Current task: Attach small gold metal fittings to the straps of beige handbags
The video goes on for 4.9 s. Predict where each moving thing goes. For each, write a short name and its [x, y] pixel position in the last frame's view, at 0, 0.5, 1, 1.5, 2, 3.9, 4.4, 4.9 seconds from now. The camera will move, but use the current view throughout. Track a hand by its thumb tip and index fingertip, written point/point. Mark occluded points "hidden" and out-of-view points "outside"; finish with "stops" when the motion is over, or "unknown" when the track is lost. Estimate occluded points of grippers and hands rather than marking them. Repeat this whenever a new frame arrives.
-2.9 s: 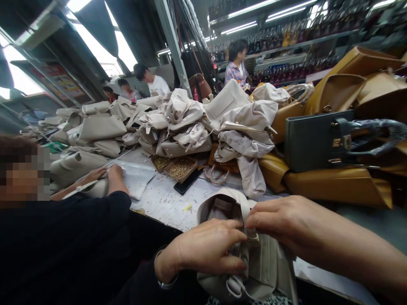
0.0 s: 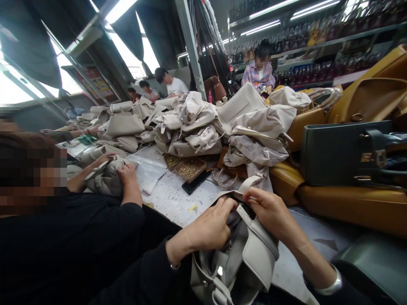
beige handbag with strap: [234, 254] [235, 252] [234, 250] [233, 247] [233, 262] [201, 197] hidden hidden
left hand: [222, 227]/[237, 210] [243, 213]/[251, 202] [238, 204]/[247, 203] [237, 205]/[242, 207] [245, 230]/[250, 237] [182, 176]/[186, 181] [113, 160]/[119, 167] [111, 161]/[114, 167]
right hand: [252, 202]/[246, 204] [257, 200]/[253, 200] [250, 199]/[248, 199] [240, 190]/[245, 198] [237, 196]/[237, 200] [185, 162]/[186, 163] [168, 167]/[167, 164] unknown

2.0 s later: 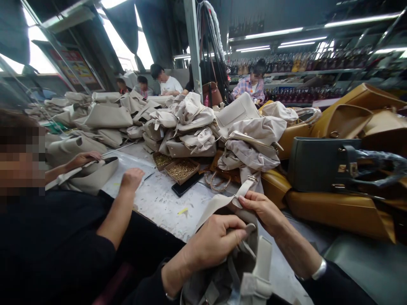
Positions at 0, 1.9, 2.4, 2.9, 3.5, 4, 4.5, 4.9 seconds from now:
beige handbag with strap: [232, 267] [199, 198] hidden hidden hidden hidden [212, 227] [228, 231]
small gold metal fitting: hidden hidden hidden hidden hidden hidden [208, 170] [232, 188]
left hand: [244, 232]/[249, 239] [179, 175]/[182, 181] [95, 154]/[102, 163] [91, 154]/[95, 162] [104, 153]/[99, 163] [79, 153]/[77, 154] [202, 190]/[205, 190] [224, 192]/[225, 193]
right hand: [237, 198]/[235, 202] [178, 162]/[179, 163] [157, 167]/[156, 164] unknown

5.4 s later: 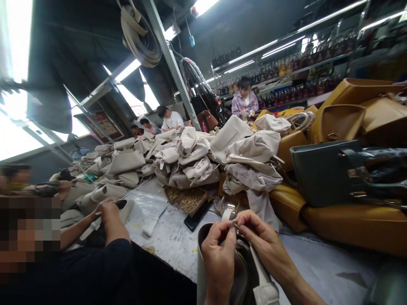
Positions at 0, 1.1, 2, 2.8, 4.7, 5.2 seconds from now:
beige handbag with strap: [240, 271] [242, 278] [241, 280] [235, 287] outside outside
left hand: [234, 227]/[236, 227] [232, 232]/[236, 228] [232, 236]/[225, 221] [209, 232]/[212, 223] [230, 228]/[226, 234] [227, 241]/[225, 238]
right hand: [239, 225]/[238, 229] [238, 224]/[239, 232] [238, 229]/[237, 225] [249, 232]/[248, 232] unknown

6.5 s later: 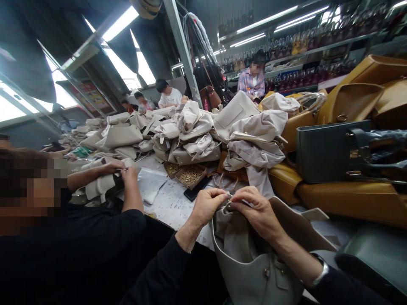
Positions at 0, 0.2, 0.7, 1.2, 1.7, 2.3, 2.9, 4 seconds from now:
right hand: [231, 203]/[232, 205] [225, 208]/[226, 211] [237, 209]/[235, 212] [239, 207]/[235, 210] [239, 207]/[235, 212] [235, 205]/[235, 211] [235, 205]/[235, 211] [235, 209]/[239, 213]

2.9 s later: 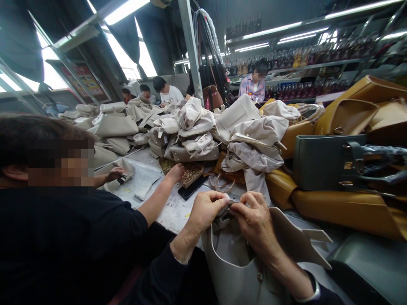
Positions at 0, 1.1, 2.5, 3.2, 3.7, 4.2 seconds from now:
beige handbag with strap: [248, 263] [248, 263] [245, 263] [246, 262] [233, 237] [225, 226]
left hand: [229, 201]/[229, 201] [230, 204]/[227, 206] [223, 207]/[221, 205] [221, 204]/[219, 204] [214, 212]/[218, 209] [201, 220]/[205, 216]
right hand: [233, 206]/[232, 212] [232, 211]/[236, 215] [229, 203]/[229, 205] [225, 205]/[227, 207] [225, 217]/[226, 224] unknown

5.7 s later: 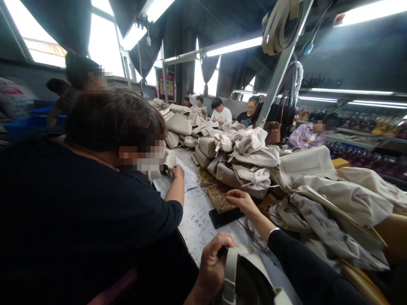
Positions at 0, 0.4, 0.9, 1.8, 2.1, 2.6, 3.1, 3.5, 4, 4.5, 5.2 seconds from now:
beige handbag with strap: [249, 281] outside outside outside outside outside outside outside outside outside outside
small gold metal fitting: hidden [264, 225] [323, 304] outside outside hidden hidden hidden hidden hidden hidden
left hand: [233, 252]/[234, 255] [244, 278]/[236, 266] outside outside outside outside outside outside outside outside [284, 301]/[287, 303]
right hand: [223, 196]/[226, 198] [268, 229]/[263, 225] outside/[318, 304] outside outside outside outside outside outside outside [300, 303]/outside

